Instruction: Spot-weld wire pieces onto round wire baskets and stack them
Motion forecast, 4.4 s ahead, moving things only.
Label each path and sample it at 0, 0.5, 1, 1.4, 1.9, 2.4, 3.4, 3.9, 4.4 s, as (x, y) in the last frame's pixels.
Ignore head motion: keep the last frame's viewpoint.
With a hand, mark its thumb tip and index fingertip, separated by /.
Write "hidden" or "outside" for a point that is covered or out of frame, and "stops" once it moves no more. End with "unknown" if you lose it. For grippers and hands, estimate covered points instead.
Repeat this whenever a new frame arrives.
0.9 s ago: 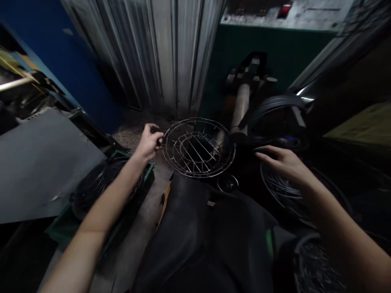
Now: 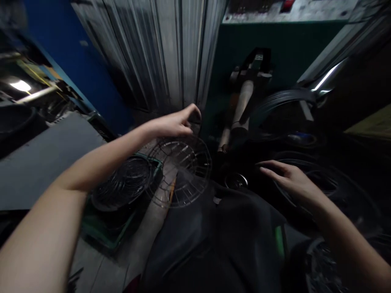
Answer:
round wire basket with crossbars: (179, 172) (220, 205) (227, 199) (231, 187) (230, 182) (234, 184) (226, 178) (228, 180) (241, 180)
left hand: (183, 124)/(184, 108) (207, 152)/(201, 141) (219, 146)/(215, 137) (223, 136)/(220, 128) (227, 129)/(225, 120) (228, 130)/(227, 121) (229, 128)/(230, 119) stops
right hand: (262, 169)/(258, 167) (264, 170)/(258, 168) (255, 158)/(250, 158) (264, 152)/(259, 152) (250, 140)/(247, 140) (255, 136)/(254, 138) (252, 137)/(249, 138) (245, 142)/(247, 146) (246, 140)/(249, 141)

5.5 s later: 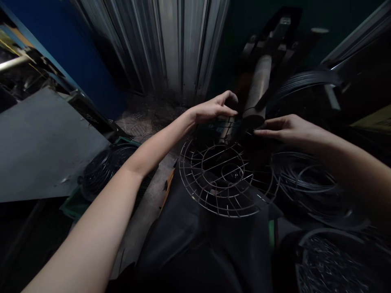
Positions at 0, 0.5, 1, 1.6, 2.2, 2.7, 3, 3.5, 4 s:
round wire basket with crossbars: (227, 171) (226, 173) (229, 173) (233, 174) (234, 173) (234, 172) (233, 171) (228, 171) (211, 158)
left hand: (236, 116)/(236, 103) (234, 116)/(233, 106) (233, 116)/(232, 103) (234, 116)/(238, 104) (227, 103)/(228, 92) (192, 116)/(191, 110) (200, 177)/(199, 169) (223, 154)/(218, 152) (208, 140)/(211, 144)

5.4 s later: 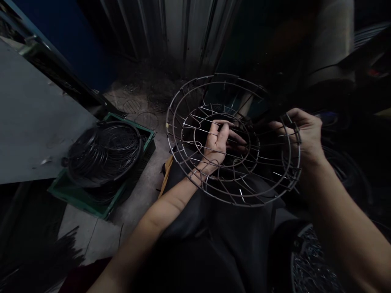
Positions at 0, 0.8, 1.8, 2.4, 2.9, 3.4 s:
round wire basket with crossbars: (232, 140) (231, 141) (229, 139) (229, 138) (240, 144) (234, 140)
right hand: (263, 123)/(281, 125) (263, 124)/(273, 122) (320, 113)/(309, 108) (346, 127)/(340, 119) (320, 138)/(319, 131) (322, 138)/(317, 132)

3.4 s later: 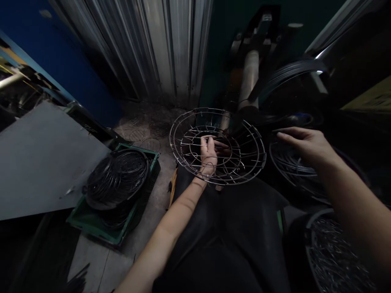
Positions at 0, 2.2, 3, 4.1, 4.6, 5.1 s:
round spoked wire basket frame: hidden hidden (221, 187) (237, 200) (177, 142) (233, 193)
right hand: (277, 136)/(274, 132) (283, 193)/(272, 188) (233, 179)/(233, 183) (263, 174)/(258, 176) unknown

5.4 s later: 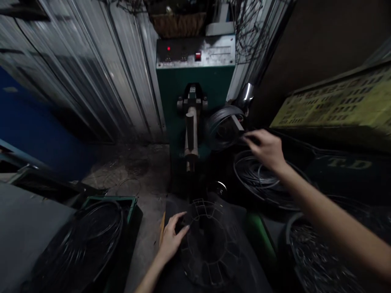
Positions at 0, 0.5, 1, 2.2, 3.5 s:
round spoked wire basket frame: (210, 240) (206, 243) (195, 253) (201, 235) (211, 237)
large wire ring: hidden hidden (218, 238) (201, 233) (211, 238)
left hand: (187, 226)/(186, 214) (183, 224)/(183, 214) (159, 220)/(171, 213) (172, 227)/(174, 217) (172, 230)/(176, 219)

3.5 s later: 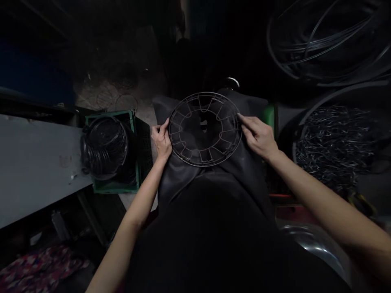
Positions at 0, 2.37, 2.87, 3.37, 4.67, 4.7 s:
round spoked wire basket frame: (205, 129) (199, 126) (178, 124) (178, 124) (194, 135) (195, 134)
large wire ring: (205, 129) (198, 125) (172, 123) (172, 123) (192, 134) (192, 133)
round wire grate with parallel bars: hidden hidden (70, 156) (244, 124) (201, 131) (201, 130)
left hand: (165, 130)/(168, 121) (89, 153)/(86, 152) (60, 161)/(52, 167) (208, 163)/(214, 164) (175, 107)/(179, 101) (176, 107)/(180, 101)
right hand: (242, 130)/(235, 116) (230, 154)/(256, 121) (257, 132)/(286, 96) (270, 89)/(222, 88) (238, 119)/(236, 109) (238, 120)/(236, 110)

